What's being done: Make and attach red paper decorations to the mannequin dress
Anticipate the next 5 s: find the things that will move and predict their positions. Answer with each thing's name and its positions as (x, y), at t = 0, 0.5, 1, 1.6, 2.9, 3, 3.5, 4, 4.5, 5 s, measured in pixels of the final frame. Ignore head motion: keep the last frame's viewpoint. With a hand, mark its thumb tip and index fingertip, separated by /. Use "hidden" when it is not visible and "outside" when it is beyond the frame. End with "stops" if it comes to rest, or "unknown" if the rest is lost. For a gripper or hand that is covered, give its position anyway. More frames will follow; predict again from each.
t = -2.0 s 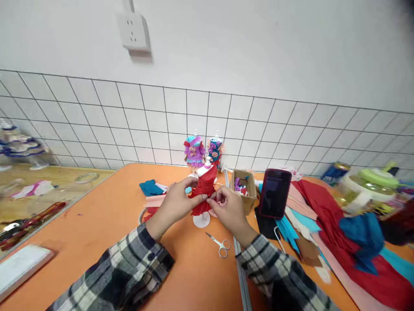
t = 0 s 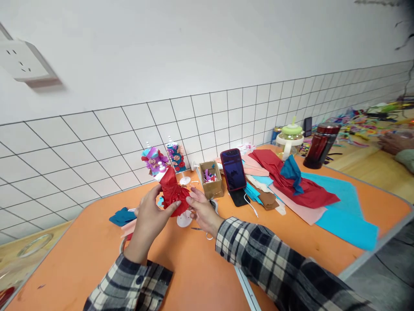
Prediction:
mini mannequin with red paper dress: (173, 192) (174, 193) (174, 195) (173, 195) (173, 195) (173, 195) (173, 196) (177, 193) (182, 191) (172, 206)
left hand: (177, 199)/(167, 186) (175, 196)/(168, 187) (155, 194)/(155, 188) (169, 193)/(168, 190) (169, 194)/(167, 192) (169, 194)/(167, 193) (168, 195)/(165, 185) (139, 207)/(138, 207) (167, 234)/(173, 231) (176, 230)/(179, 231)
right hand: (187, 197)/(191, 189) (195, 191)/(192, 191) (192, 195)/(195, 193) (183, 198)/(181, 199) (177, 207)/(182, 204) (176, 207)/(182, 204) (181, 228)/(180, 227) (183, 236)/(188, 228) (187, 232)/(186, 227) (186, 244)/(180, 239)

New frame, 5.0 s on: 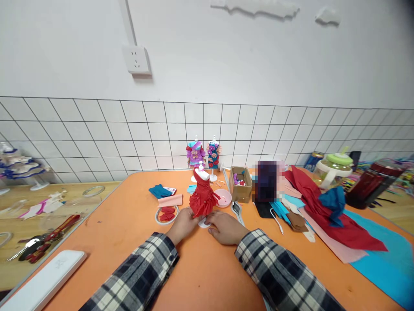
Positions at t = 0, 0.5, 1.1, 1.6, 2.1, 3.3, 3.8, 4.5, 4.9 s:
mini mannequin with red paper dress: (203, 194) (200, 196) (200, 196) (200, 196) (181, 187) (202, 193) stops
left hand: (203, 215)/(204, 217) (203, 215)/(203, 217) (200, 217)/(203, 218) (203, 216)/(206, 216) (198, 217)/(200, 211) (183, 205)/(180, 178) (199, 199)/(204, 185) stops
right hand: (210, 230)/(205, 224) (207, 236)/(200, 230) (213, 203)/(211, 197) (211, 199)/(211, 198) (209, 206)/(207, 192) (208, 205)/(207, 206) (211, 202)/(207, 204) (208, 203)/(202, 203) (208, 204)/(202, 202)

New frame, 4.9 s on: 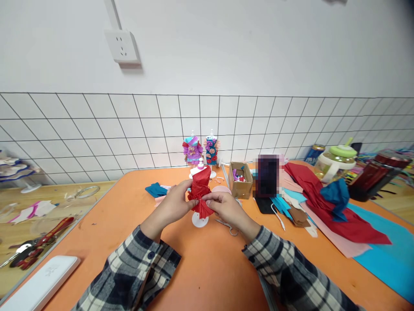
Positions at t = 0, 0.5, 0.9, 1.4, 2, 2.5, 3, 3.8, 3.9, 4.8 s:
mini mannequin with red paper dress: (200, 192) (201, 192) (200, 190) (201, 189) (198, 188) (199, 188) (200, 185) (200, 185) (202, 186) (207, 187)
pleated red paper piece: (203, 208) (206, 210) (209, 212) (218, 257) (219, 252) stops
pleated red paper piece: hidden hidden hidden hidden hidden hidden (207, 205) (216, 219) (221, 221) (216, 218)
left hand: (197, 200)/(202, 186) (196, 201)/(203, 188) (195, 199)/(201, 186) (203, 194)/(203, 183) (205, 188)/(200, 181) (201, 202)/(197, 180) (208, 199)/(201, 186) (200, 185)/(195, 178) (200, 185)/(191, 171) (219, 213)/(216, 219)
right hand: (207, 203)/(200, 201) (208, 205)/(202, 202) (209, 205)/(203, 203) (217, 247)/(209, 250) (209, 204)/(209, 203) (209, 205)/(211, 203) (200, 206)/(203, 203) (219, 212)/(222, 212) (226, 213)/(225, 209) (218, 213)/(217, 209)

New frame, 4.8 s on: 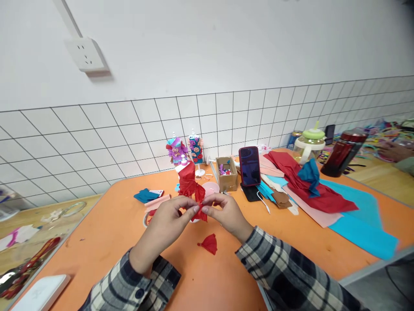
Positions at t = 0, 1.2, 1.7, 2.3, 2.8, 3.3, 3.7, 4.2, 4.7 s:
pleated red paper piece: (200, 213) (197, 195) (197, 194) (194, 200) (194, 201) (193, 198) (194, 196) hidden hidden
left hand: (201, 207)/(200, 214) (191, 187)/(192, 183) (190, 186)/(192, 184) (190, 185)/(192, 185) (192, 189)/(193, 184) (189, 188)/(190, 186) (190, 187)/(188, 182) stops
right hand: (202, 208)/(202, 205) (200, 188)/(199, 189) (199, 188)/(200, 189) (194, 197)/(193, 194) (195, 195)/(196, 196) (197, 197)/(195, 195) (208, 198)/(199, 196) (190, 215)/(194, 210) (196, 200)/(198, 199)

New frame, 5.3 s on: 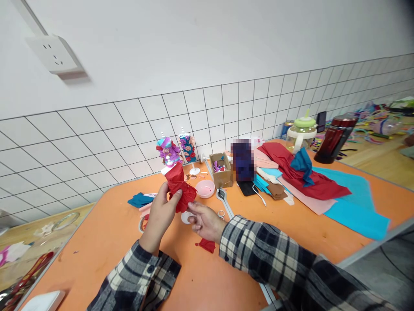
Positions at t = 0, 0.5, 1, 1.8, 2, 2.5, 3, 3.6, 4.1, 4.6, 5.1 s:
pleated red paper piece: (207, 245) (207, 245) (207, 245) (207, 245) (207, 245) (202, 243) (190, 198) (187, 201) (186, 201) (185, 203) (183, 203)
right hand: (188, 202)/(187, 205) (184, 205)/(187, 208) (199, 200)/(198, 196) (198, 205)/(191, 196) (200, 227)/(195, 227) (198, 242)/(198, 237) (190, 195)/(191, 195) (190, 194)/(190, 194) (190, 193)/(188, 195) (188, 193)/(197, 197) (191, 205)/(186, 201)

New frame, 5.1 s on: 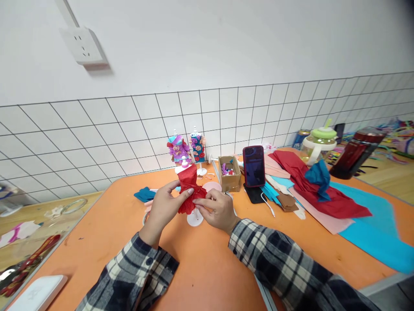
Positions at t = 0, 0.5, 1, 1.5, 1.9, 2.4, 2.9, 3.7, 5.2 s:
mini mannequin with red paper dress: (190, 189) (189, 189) (197, 195) (199, 196) (192, 192) (189, 188) (195, 192) (197, 191) (194, 180)
left hand: (194, 188)/(192, 183) (175, 187)/(174, 176) (187, 217)/(187, 212) (198, 222)/(202, 224) (196, 220)/(198, 220) (194, 220)/(193, 219) (195, 223)/(195, 225) (195, 223)/(194, 225) (173, 206)/(177, 202)
right hand: (198, 206)/(193, 201) (202, 228)/(197, 224) (204, 226)/(201, 225) (209, 227)/(202, 226) (208, 223)/(201, 223) (209, 214)/(207, 216) (203, 210)/(203, 208) (208, 207)/(207, 206) (228, 217)/(225, 218)

